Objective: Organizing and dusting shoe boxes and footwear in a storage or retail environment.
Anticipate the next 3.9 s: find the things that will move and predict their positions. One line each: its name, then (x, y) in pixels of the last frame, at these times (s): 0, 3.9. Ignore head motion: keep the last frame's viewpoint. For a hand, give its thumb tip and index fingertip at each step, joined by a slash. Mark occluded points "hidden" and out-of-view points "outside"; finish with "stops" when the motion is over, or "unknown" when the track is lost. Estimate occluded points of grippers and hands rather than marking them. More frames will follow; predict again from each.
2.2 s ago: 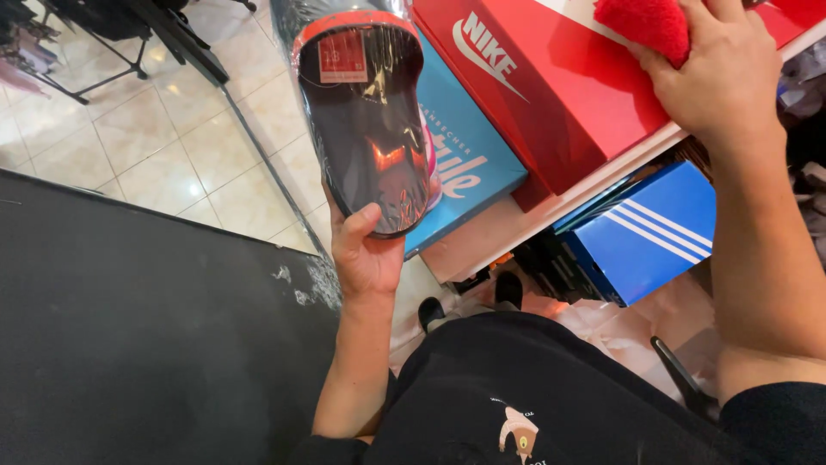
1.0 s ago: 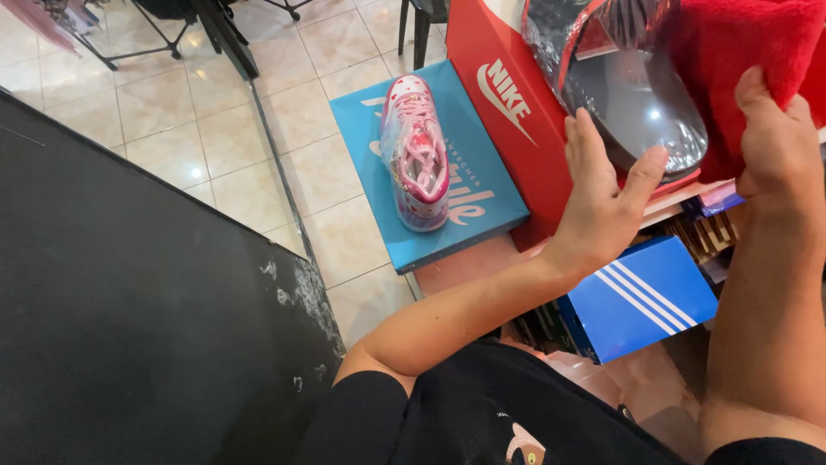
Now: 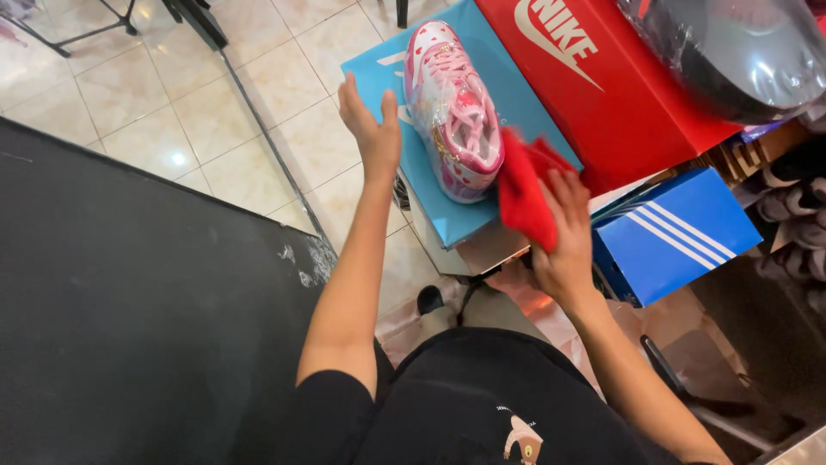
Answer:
left hand: (385, 94)/(352, 76) outside

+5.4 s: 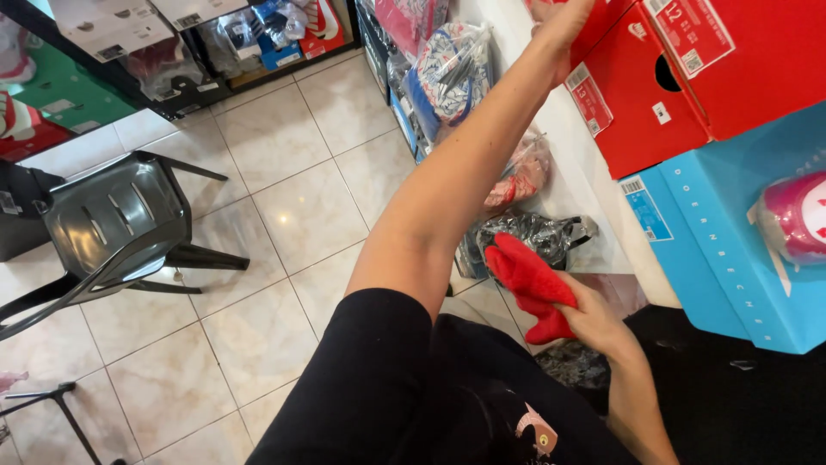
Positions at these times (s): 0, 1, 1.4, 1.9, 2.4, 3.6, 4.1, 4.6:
red dusting cloth: (529, 284) (530, 285) (526, 282) (527, 284) (525, 287) (357, 178) (378, 63) outside
left hand: outside outside/(547, 14) (687, 62)/(561, 79) (681, 69)/(572, 78) (666, 73)/(578, 77) (278, 123)/(283, 121) outside outside
right hand: (555, 301)/(539, 278) (557, 297)/(536, 278) (552, 295)/(531, 276) (547, 296)/(527, 274) (549, 297)/(532, 276) (368, 165)/(370, 167) (394, 90)/(390, 60) (404, 17)/outside

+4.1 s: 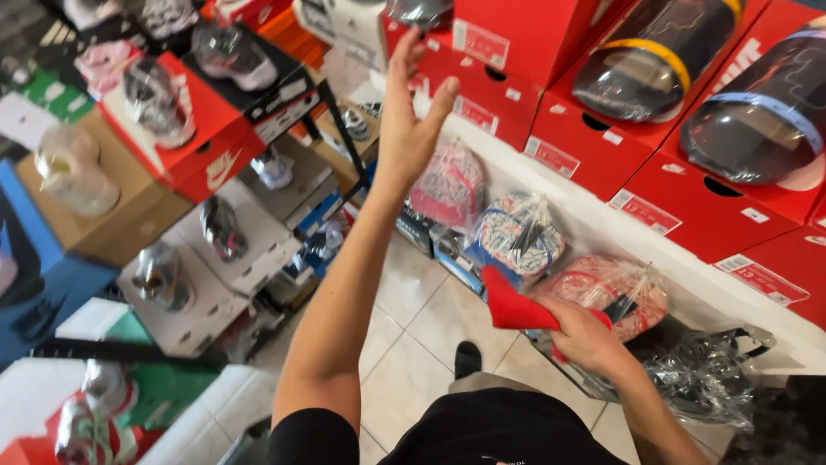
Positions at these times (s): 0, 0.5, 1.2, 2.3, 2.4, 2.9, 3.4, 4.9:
red dusting cloth: (519, 307) (507, 249) (594, 270) (658, 316) (672, 321) (662, 395) outside (458, 431)
black slide with blue trim: (761, 116) (761, 116) (761, 116) (761, 116) (761, 116) (718, 191) (645, 306) (245, 345)
red Nike shoe box: (703, 191) (703, 191) (703, 191) (703, 191) (691, 212) (654, 273) (606, 349) (278, 357)
left hand: (453, 86)/(420, 38) outside (549, 201)/(572, 169) (662, 140)/(616, 179) (674, 133)/(628, 180) (606, 231)/(592, 249) (480, 348)/(500, 326) (248, 452)/(246, 406)
right hand: (551, 329)/(527, 300) (547, 276)/(516, 236) (623, 255)/(666, 233) (747, 292)/(730, 272) (763, 273)/(757, 259) (765, 302)/(699, 284) (674, 415)/(629, 401) (449, 406)/(439, 397)

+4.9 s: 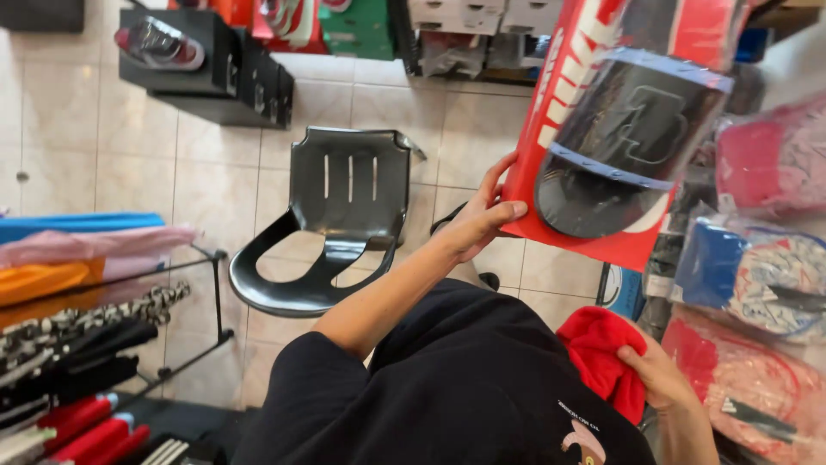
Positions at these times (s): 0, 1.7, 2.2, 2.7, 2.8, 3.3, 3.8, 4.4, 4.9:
red dusting cloth: (601, 355) hidden (618, 346) (616, 371) (650, 374) outside outside (643, 462) (780, 455)
black slide with blue trim: (635, 127) (330, 146) (322, 133) hidden hidden hidden hidden hidden hidden
red Nike shoe box: (607, 161) (337, 180) (342, 168) hidden hidden hidden hidden hidden hidden
left hand: (518, 210)/(515, 159) (387, 199)/(366, 206) (377, 153)/(356, 131) unknown

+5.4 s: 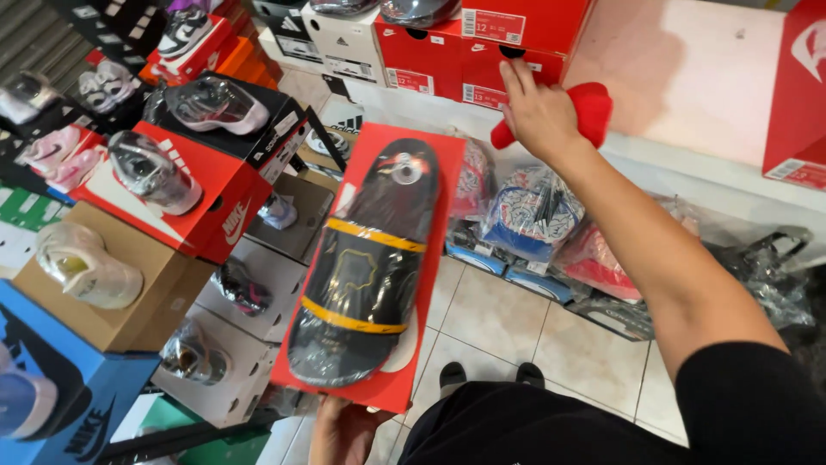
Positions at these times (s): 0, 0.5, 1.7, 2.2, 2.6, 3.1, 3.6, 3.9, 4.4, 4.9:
red dusting cloth: (581, 114) (599, 116) (811, 177) (810, 175) (737, 288) (657, 411) (648, 395) (631, 404) (633, 402) (628, 374)
black slide with yellow trim: (364, 265) (344, 259) (484, 210) (536, 152) (613, 79) (662, 14) (667, 4) (667, 2) (661, 6) hidden
red Nike shoe box: (368, 284) (354, 277) (481, 231) (527, 178) (589, 127) (621, 83) (630, 69) (639, 72) (639, 72) hidden
red Nike shoe box: (506, 78) (529, 83) (728, 126) (738, 121) (748, 116) (748, 116) (748, 116) (748, 116) (748, 116) hidden
red Nike shoe box: (519, 23) (543, 23) (791, 49) (796, 47) outside outside outside outside outside hidden
left hand: (354, 384)/(359, 358) (334, 377)/(345, 351) (429, 322)/(444, 303) (478, 273)/(482, 254) (566, 168)/(560, 165) (624, 92)/(601, 102) (638, 73)/(623, 85) (620, 85)/(565, 100) (619, 60)/(634, 27) (530, 292)/(522, 269)
right hand: (503, 103)/(503, 66) (522, 83)/(533, 57) (707, 123)/(743, 111) (704, 131)/(751, 101) (679, 258)/(696, 231) (668, 369)/(667, 359) (647, 368)/(657, 352) (627, 391)/(627, 376) (640, 391)/(628, 373) (628, 368)/(624, 353)

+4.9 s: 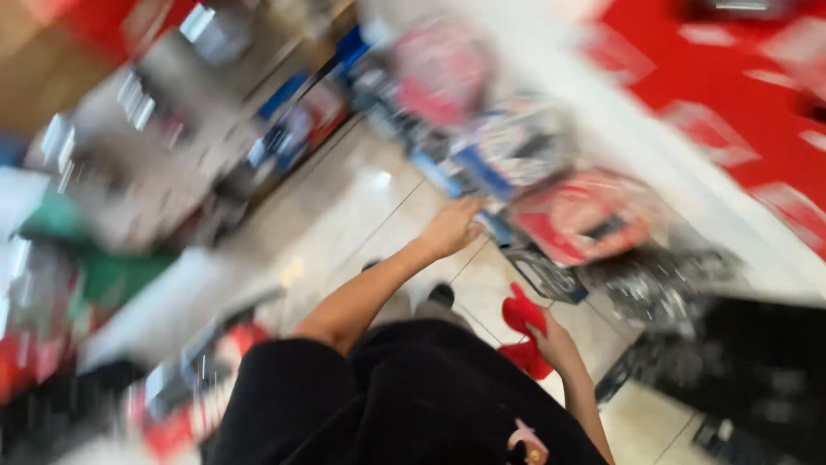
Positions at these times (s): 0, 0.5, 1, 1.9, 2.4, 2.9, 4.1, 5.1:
red dusting cloth: (524, 331) (492, 306) (327, 350) (259, 355) (252, 374) (278, 400) (466, 345) (309, 243)
black slide with blue trim: hidden (171, 407) (171, 407) (209, 413) (203, 424) (215, 361) (502, 101) (375, 31)
red Nike shoe box: hidden (217, 401) (212, 410) (209, 407) (197, 414) (218, 337) (484, 140) (398, 76)
left hand: (472, 229)/(474, 204) (318, 380)/(315, 383) (204, 412)/(191, 443) (219, 441)/(247, 424) (230, 432)/(254, 411) (202, 385)/(233, 356) (437, 80)/(452, 124) (336, 11)/(378, 55)
right hand: (526, 326)/(530, 312) (475, 298)/(466, 290) (289, 340)/(298, 335) (228, 371)/(225, 354) (225, 385)/(213, 366) (234, 386)/(249, 337) (451, 274)/(551, 171) (338, 187)/(434, 136)

